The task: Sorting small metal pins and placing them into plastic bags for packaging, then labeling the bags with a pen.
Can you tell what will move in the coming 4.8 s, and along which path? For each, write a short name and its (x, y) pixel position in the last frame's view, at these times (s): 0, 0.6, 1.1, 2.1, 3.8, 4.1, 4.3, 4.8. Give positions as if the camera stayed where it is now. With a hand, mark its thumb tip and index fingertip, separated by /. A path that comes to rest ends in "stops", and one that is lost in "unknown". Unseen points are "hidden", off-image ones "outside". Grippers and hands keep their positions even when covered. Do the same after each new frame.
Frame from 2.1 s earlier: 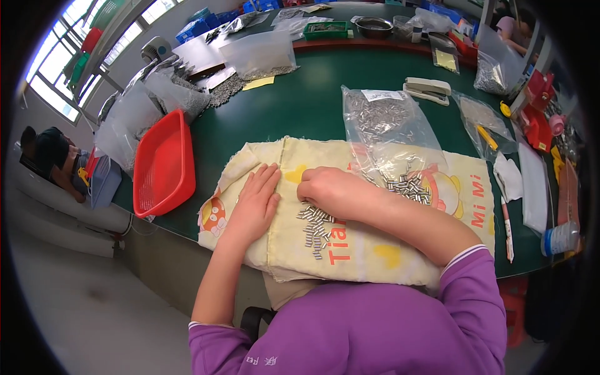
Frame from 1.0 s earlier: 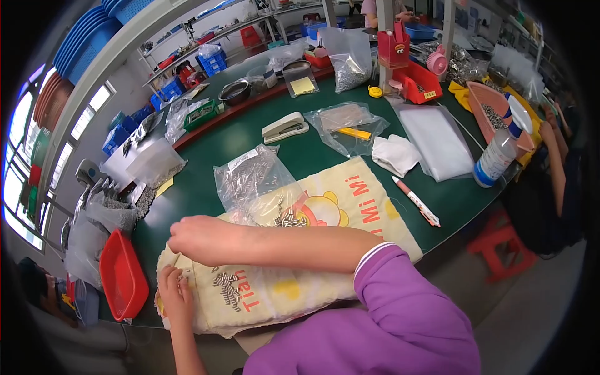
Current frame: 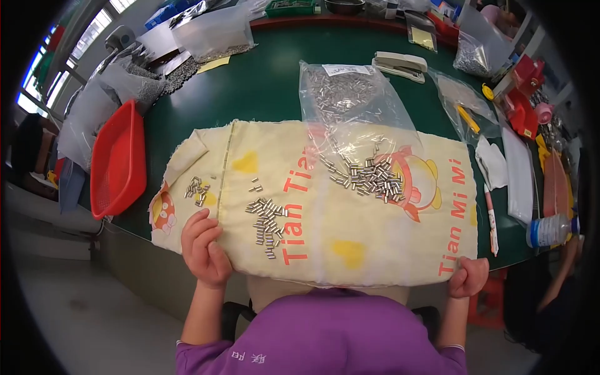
yellow printed cloth: (321, 206) (325, 191) (334, 200) (369, 133) stops
left hand: (213, 239)/(216, 227) (218, 198)/(222, 187) (215, 220)/(218, 201) (179, 322)/(183, 324) (184, 236)/(187, 229) (183, 230)/(187, 221) (197, 209)/(202, 203) (238, 48)/(227, 54)
right hand: (463, 266)/(463, 257) (462, 240)/(461, 241) (502, 223)/(504, 216) unknown

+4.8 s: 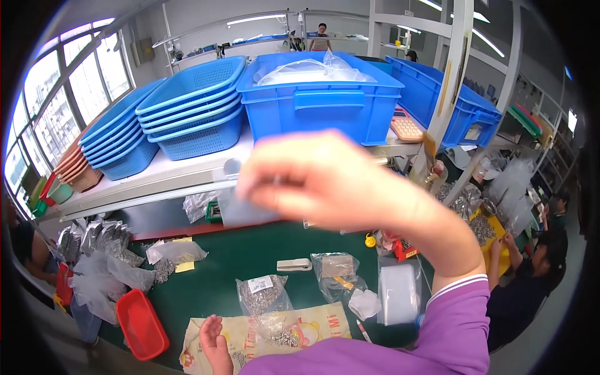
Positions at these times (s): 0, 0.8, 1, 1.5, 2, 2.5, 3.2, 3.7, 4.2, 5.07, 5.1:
small clear zip bag: (242, 197) (224, 320) (223, 320) (227, 320) (249, 322) (306, 291) (300, 298) (318, 289) (323, 285) (298, 289) (300, 289)
clear bag of white zip bags: hidden (290, 76) (305, 62) (308, 44) (375, 247) (333, 304) (330, 299) (344, 287) (351, 295) (323, 285) (324, 285)
left hand: (218, 333)/(210, 317) (213, 318)/(216, 318) (217, 318)/(220, 317) (223, 318)/(229, 316) (252, 314)/(254, 311) (316, 285)/(312, 293) (300, 296)/(299, 284) (317, 293)/(313, 277) (326, 283)/(325, 271) (310, 280)/(308, 266) (309, 280)/(307, 265)
right hand: (256, 197)/(254, 191) (312, 103)/(302, 96) (313, 57)/(310, 60) (328, 17)/(313, 12) (425, 165)/(393, 163) (341, 295)/(328, 288) (348, 301)/(352, 299) (364, 290)/(360, 278) (379, 298)/(374, 290) (328, 308)/(334, 287) (325, 307)/(332, 281)

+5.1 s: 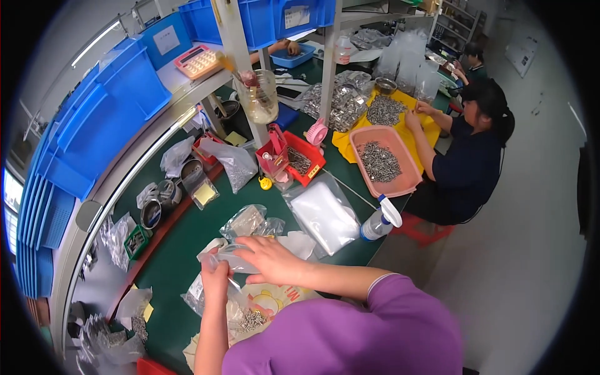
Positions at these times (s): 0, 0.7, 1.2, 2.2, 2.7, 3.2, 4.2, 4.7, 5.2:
small clear zip bag: (223, 274) (220, 285) (216, 289) (208, 356) (218, 362) (221, 352) (224, 353) (265, 335) (213, 355)
clear bag of white zip bags: (238, 258) (232, 269) (232, 271) hidden hidden hidden hidden hidden hidden
clear bag with brownish packet: (248, 223) (248, 223) (248, 223) (248, 223) (248, 223) (243, 201) (234, 220) (245, 218) (245, 218)
left hand: (223, 262)/(216, 248) (216, 272)/(218, 266) (202, 273)/(208, 263) (187, 347)/(195, 334) (203, 355)/(209, 351) (208, 346)/(214, 338) (208, 349)/(213, 346) (265, 336)/(260, 334) outside
right hand: (250, 279)/(238, 252) (247, 276)/(247, 270) (245, 272)/(236, 268) (80, 38)/(79, 33) (289, 233)/(283, 231) (254, 182)/(250, 176) (250, 201)/(247, 198) (273, 336)/(253, 330) (245, 356)/(228, 359)

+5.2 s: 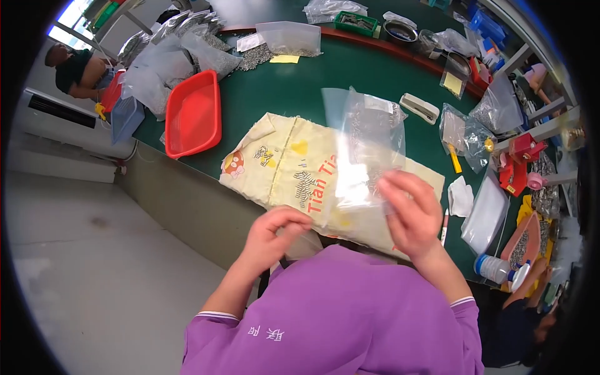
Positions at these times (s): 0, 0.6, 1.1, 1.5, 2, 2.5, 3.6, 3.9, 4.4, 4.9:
small clear zip bag: (358, 155) (252, 261) (260, 270) (265, 259) (262, 247) (279, 178) (322, 140) stops
left hand: (296, 220)/(300, 216) (265, 262)/(267, 260) (278, 271)/(277, 268) (281, 260)/(279, 262) (267, 245)/(260, 241) (260, 190)/(264, 178) (304, 195)/(322, 197) (303, 188)/(327, 197) (305, 192)/(328, 206) (308, 202)/(325, 211)
right hand: (391, 201)/(386, 180) (271, 276)/(261, 264) (280, 275)/(275, 271) (283, 254)/(284, 255) (279, 250)/(279, 251) (299, 181)/(297, 162) (296, 155)/(295, 151) (294, 174)/(295, 177) (289, 205)/(293, 205) (287, 218)/(292, 215)

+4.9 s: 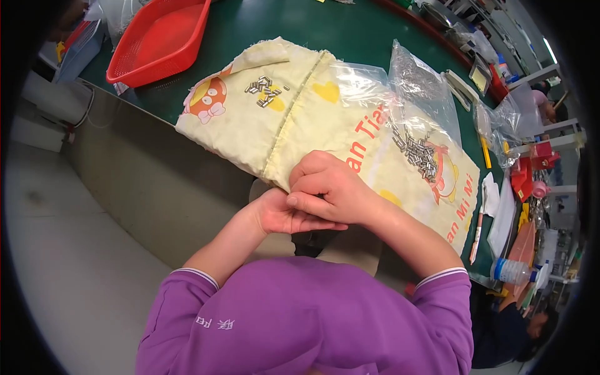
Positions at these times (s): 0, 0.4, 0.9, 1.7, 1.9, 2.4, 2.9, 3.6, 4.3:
small clear zip bag: (361, 86) (361, 86) (361, 86) (361, 86) (361, 86) (357, 76) (340, 178) (347, 179) (347, 148)
handful of small metal pins: hidden hidden hidden (302, 220) (294, 223) (273, 236) (293, 217) (315, 171) (343, 123)
left hand: (315, 180)/(342, 196) (307, 188)/(325, 198) (306, 192)/(325, 203) (312, 182)/(339, 200) (305, 193)/(329, 211) (278, 214)/(298, 226) (294, 194)/(321, 196) (310, 159)/(324, 156) (340, 95)/(339, 111)
right hand: (292, 200)/(298, 197) (287, 224)/(294, 217) (283, 233)/(271, 220) (331, 144)/(296, 159) (396, 104)/(385, 84) (375, 88)/(369, 77) (341, 164)/(338, 152) (352, 167)/(343, 152) (371, 116)/(361, 112)

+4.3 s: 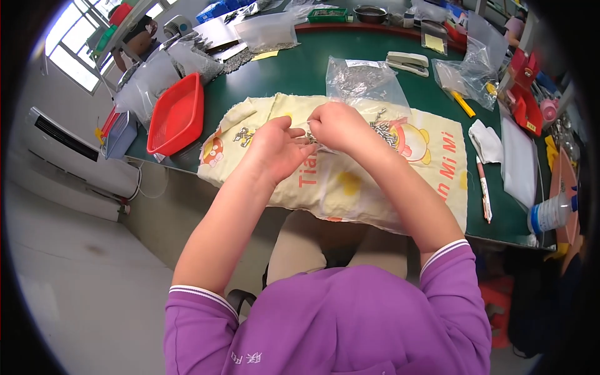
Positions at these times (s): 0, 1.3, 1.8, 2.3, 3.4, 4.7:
small clear zip bag: (323, 157) (287, 142) (294, 132) stops
handful of small metal pins: (310, 140) (296, 168) (295, 153) stops
left hand: (284, 120)/(300, 131) (248, 129)/(249, 123) (236, 137)/(239, 127) (226, 137)/(229, 132) (251, 153)/(252, 148) (331, 188)/(329, 166)
right hand: (315, 124)/(313, 125) (294, 124)/(296, 115) (441, 254)/(438, 247) (511, 245)/(511, 244) (521, 223)/(529, 215) (453, 190)/(448, 196)

